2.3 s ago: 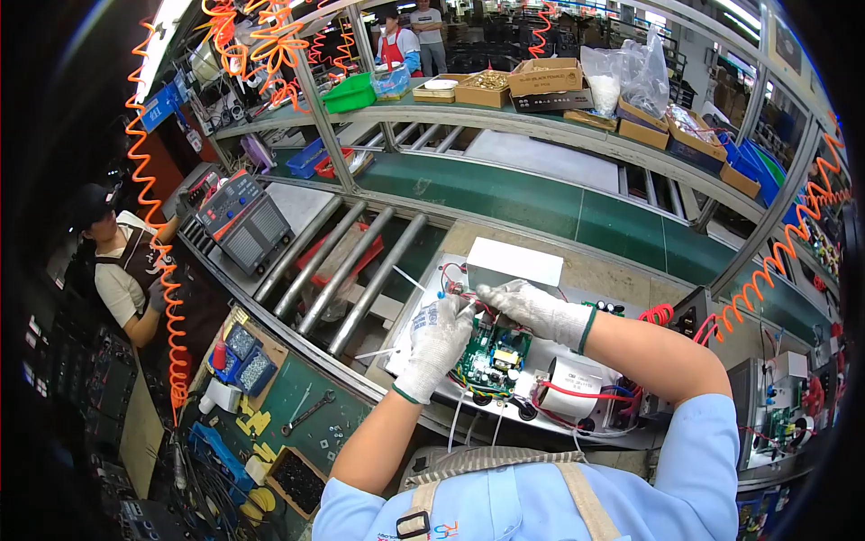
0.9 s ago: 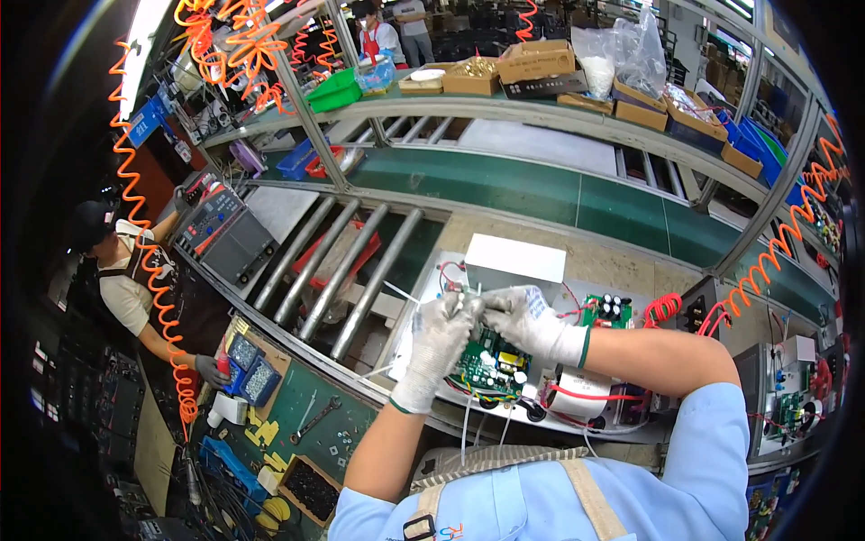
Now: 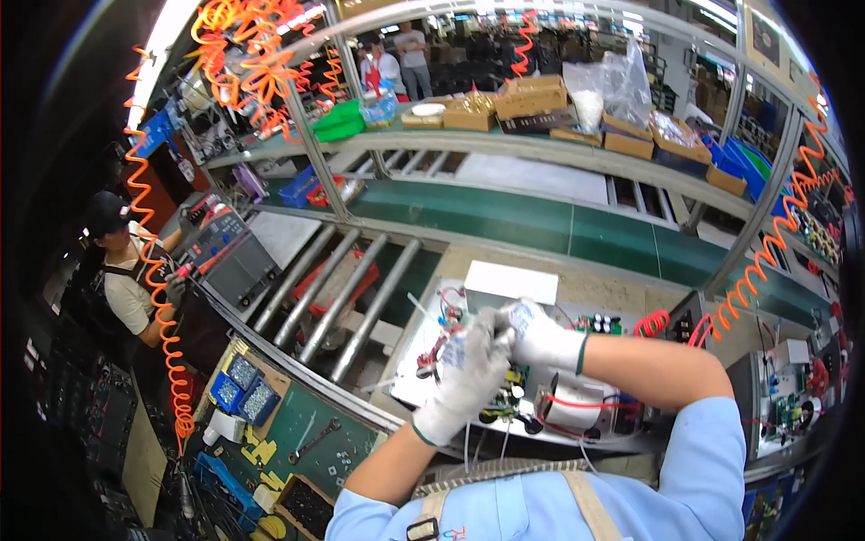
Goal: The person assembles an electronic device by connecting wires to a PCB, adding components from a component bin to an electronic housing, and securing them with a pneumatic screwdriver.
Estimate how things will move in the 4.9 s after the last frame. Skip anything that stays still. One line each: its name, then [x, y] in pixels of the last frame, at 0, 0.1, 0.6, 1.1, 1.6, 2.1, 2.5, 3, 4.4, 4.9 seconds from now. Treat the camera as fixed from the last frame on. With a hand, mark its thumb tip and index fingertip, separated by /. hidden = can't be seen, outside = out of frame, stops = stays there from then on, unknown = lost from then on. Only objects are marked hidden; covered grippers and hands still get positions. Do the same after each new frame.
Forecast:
white zip tie: [423, 310] [407, 298] [476, 257] [476, 257] [476, 257] [476, 257] [476, 257] [476, 257] hidden hidden
white zip tie: hidden hidden [393, 301] [512, 325] [526, 317] [541, 309] [553, 302] [556, 328] hidden hidden
left hand: [507, 332]/[502, 326] [478, 303]/[472, 299] [473, 298]/[478, 290] [495, 330]/[491, 327] [502, 325]/[496, 324] [539, 353]/[535, 358] [570, 319]/[571, 322] [557, 326]/[544, 337] [560, 345]/[549, 339] [552, 166]/[578, 190]
right hand: [491, 344]/[493, 340] [491, 333]/[486, 319] [566, 287]/[555, 274] [540, 368]/[525, 342] [555, 347]/[549, 337] [555, 367]/[565, 359] [580, 336]/[583, 344] [572, 334]/[565, 343] [577, 293]/[572, 309] [567, 284]/[534, 254]

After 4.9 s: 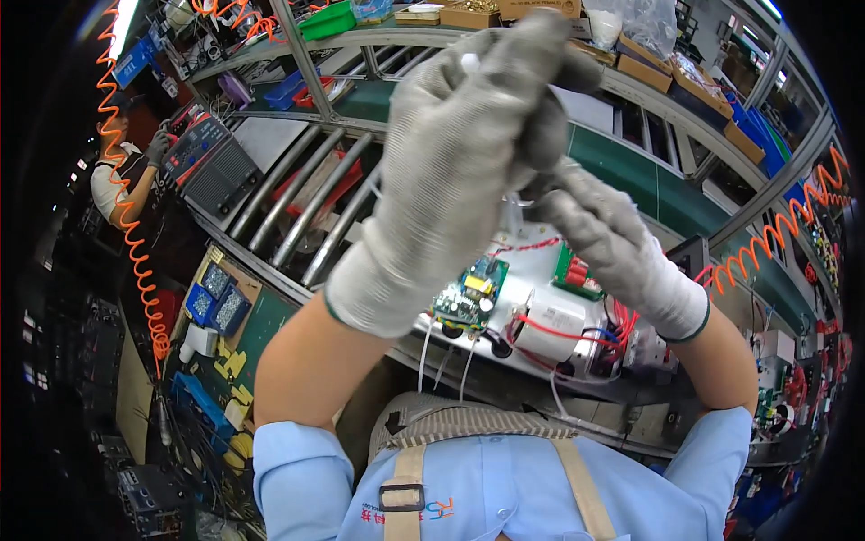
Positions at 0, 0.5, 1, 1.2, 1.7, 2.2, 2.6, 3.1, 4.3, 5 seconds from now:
yellow round disc: hidden hidden hidden hidden hidden hidden hidden [280, 446] [270, 395] [263, 380]
yellow rectangular strip: hidden hidden hidden hidden hidden hidden hidden hidden [413, 428] [338, 411]
left hand: [545, 51]/[577, 90] [499, 441]/[505, 421] [485, 469]/[487, 459] [515, 502]/[517, 486] [306, 461]/[300, 453] [269, 479]/[270, 478] [305, 488]/[302, 486] [281, 457]/[271, 439] [272, 415]/[253, 400] [272, 390]/[272, 388]
right hand: [553, 199]/[517, 161] [497, 467]/[500, 465] [646, 528]/[651, 524] [671, 488]/[694, 476] [462, 471]/[458, 462] [308, 455]/[301, 445] [271, 410]/[254, 391] [282, 393]/[279, 385] [419, 439]/[423, 440] [345, 419]/[343, 411]

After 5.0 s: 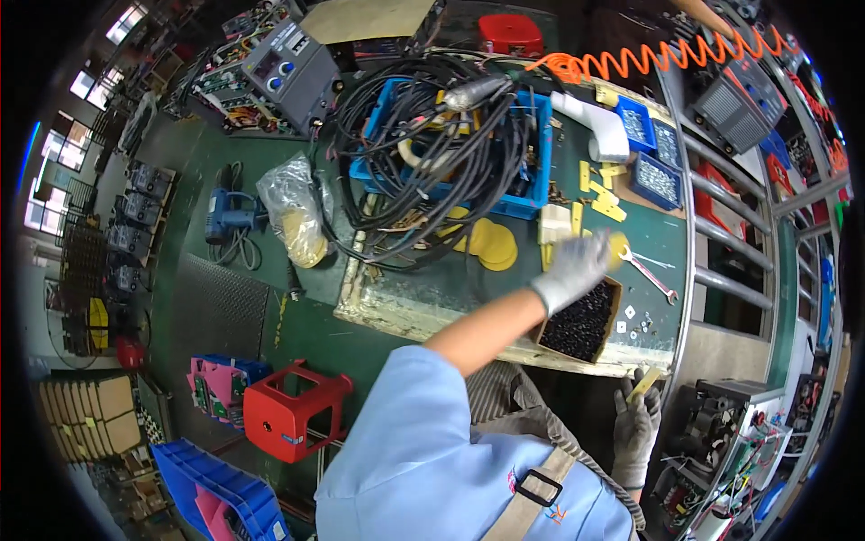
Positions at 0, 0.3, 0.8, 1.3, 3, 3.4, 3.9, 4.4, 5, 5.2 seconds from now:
yellow round disc: [615, 246] [574, 350] [554, 325] [637, 422] [716, 537] outside outside [700, 515] [713, 515] [713, 515]
yellow rectangular strip: [643, 385] [588, 338] [562, 330] [636, 415] [708, 537] [717, 523] [726, 507] [733, 492] [743, 498] hidden
red wire-wound toroidal coil: [711, 532] [711, 532] [711, 532] [711, 532] [711, 532] [711, 532] [724, 523] [727, 510] [711, 533] [717, 519]
long brass screw: hidden hidden hidden [632, 433] [721, 528] hidden hidden hidden hidden hidden
left hand: [604, 259]/[602, 255] [505, 324]/[499, 311] [364, 281]/[354, 278] [621, 444]/[613, 432] [734, 529]/[727, 521] [726, 511]/[719, 511] [733, 515]/[727, 517] [734, 499]/[730, 499] [749, 505]/[743, 499] [722, 515]/[725, 504]
right hand: [640, 398]/[644, 390] [590, 353]/[590, 351] [568, 344]/[569, 344] [631, 433]/[631, 433] [702, 537]/[708, 535] unknown

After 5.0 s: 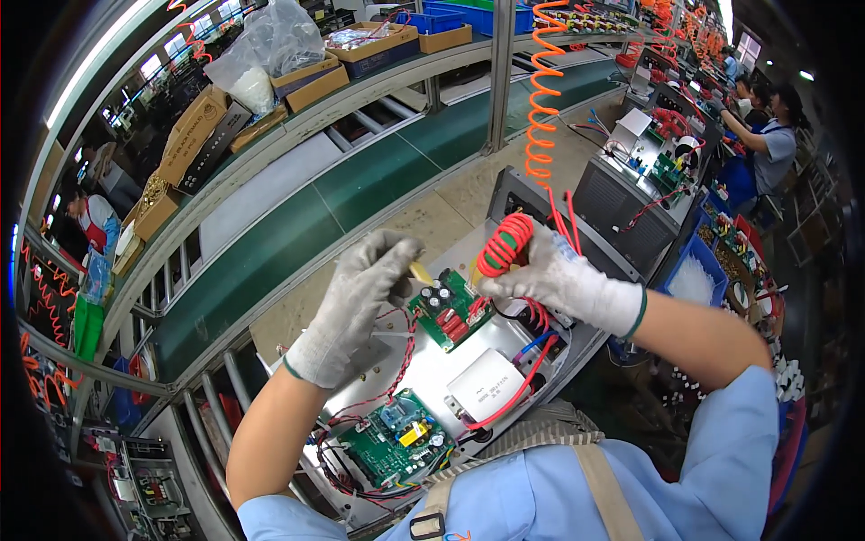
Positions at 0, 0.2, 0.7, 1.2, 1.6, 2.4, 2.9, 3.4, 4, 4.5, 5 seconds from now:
yellow round disc: [477, 273] [477, 273] [492, 283] [497, 268] [497, 268] [497, 268] [497, 268] [497, 268] [497, 268] [497, 268] hidden
yellow rectangular strip: [420, 273] hidden hidden hidden hidden hidden hidden hidden hidden hidden [478, 248]
red wire-wound toroidal coil: [506, 245] [488, 303] [537, 408] [500, 309] [441, 277] [476, 235] [514, 235] [516, 248] [510, 253] [506, 253] [504, 278]
left hand: [416, 245]/[418, 253] [466, 255]/[448, 257] [477, 294]/[460, 268] [468, 232]/[440, 239] [452, 284]/[419, 277] [480, 225]/[452, 229] [513, 219]/[491, 232] [516, 240]/[492, 242] [515, 257]/[495, 240] [496, 243]/[477, 240] [477, 255]/[483, 233]
right hand: [480, 263]/[487, 258] [481, 334]/[495, 247] [505, 402]/[504, 365] [470, 345]/[498, 277] [438, 322]/[464, 252] [467, 275]/[504, 201] [529, 264]/[532, 212] [555, 280]/[541, 233] [525, 303]/[532, 250] [537, 298]/[535, 269] [536, 317]/[532, 288]

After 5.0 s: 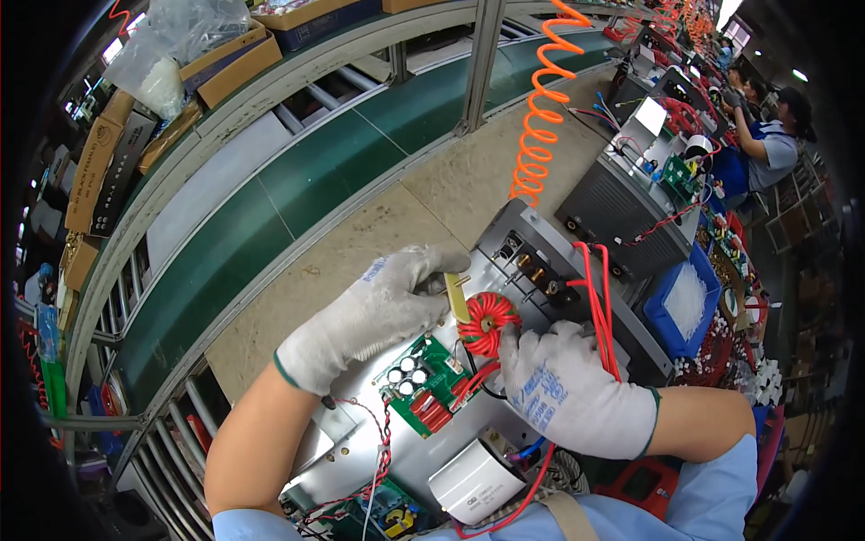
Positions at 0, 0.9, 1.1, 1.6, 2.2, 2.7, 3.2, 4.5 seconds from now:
yellow rectangular strip: [457, 298] [501, 291] [511, 290] [508, 322] [504, 318] [512, 307] [493, 319] hidden
red wire-wound toroidal coil: [488, 323] [509, 328] [514, 329] [517, 328] [517, 326] [515, 323] [505, 331] [515, 275]
left hand: [456, 313]/[463, 273] [493, 329]/[510, 306] [491, 321]/[507, 301] [492, 327]/[501, 313] [497, 317]/[505, 280] [500, 343]/[507, 288] [498, 348]/[494, 280] [503, 314]/[510, 222]
right hand: [527, 376]/[522, 337] [539, 381]/[529, 351] [541, 380]/[527, 345] [542, 381]/[535, 352] [543, 376]/[542, 352] [544, 368]/[545, 343] [538, 313]/[529, 297] [524, 322]/[516, 228]

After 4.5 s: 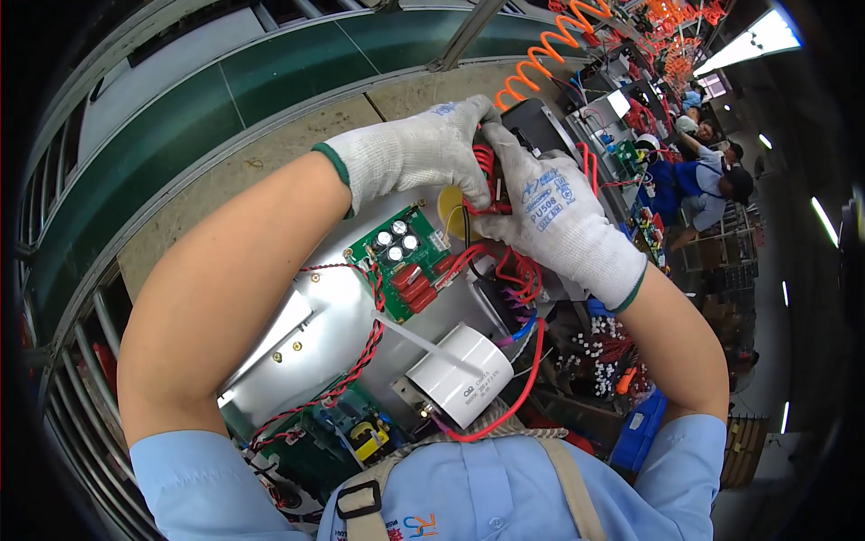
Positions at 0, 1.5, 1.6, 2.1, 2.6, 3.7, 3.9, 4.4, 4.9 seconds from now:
red wire-wound toroidal coil: [485, 176] [506, 201] [504, 201] [493, 193] [492, 204] [511, 200] [507, 200] [511, 201] [511, 207]
left hand: [474, 205]/[487, 130] [477, 199]/[475, 159] [478, 203]/[476, 159] [464, 195]/[490, 160] [462, 195]/[493, 165] [478, 191]/[499, 165] [476, 190]/[496, 168] [478, 218]/[484, 180] [472, 205]/[489, 176]
right hand: [484, 225]/[492, 136] [509, 239]/[502, 165] [510, 238]/[500, 162] [518, 208]/[509, 181] [517, 193]/[516, 179] [530, 189]/[527, 175] [525, 187]/[524, 174] [525, 189]/[525, 180] [530, 195]/[530, 187]

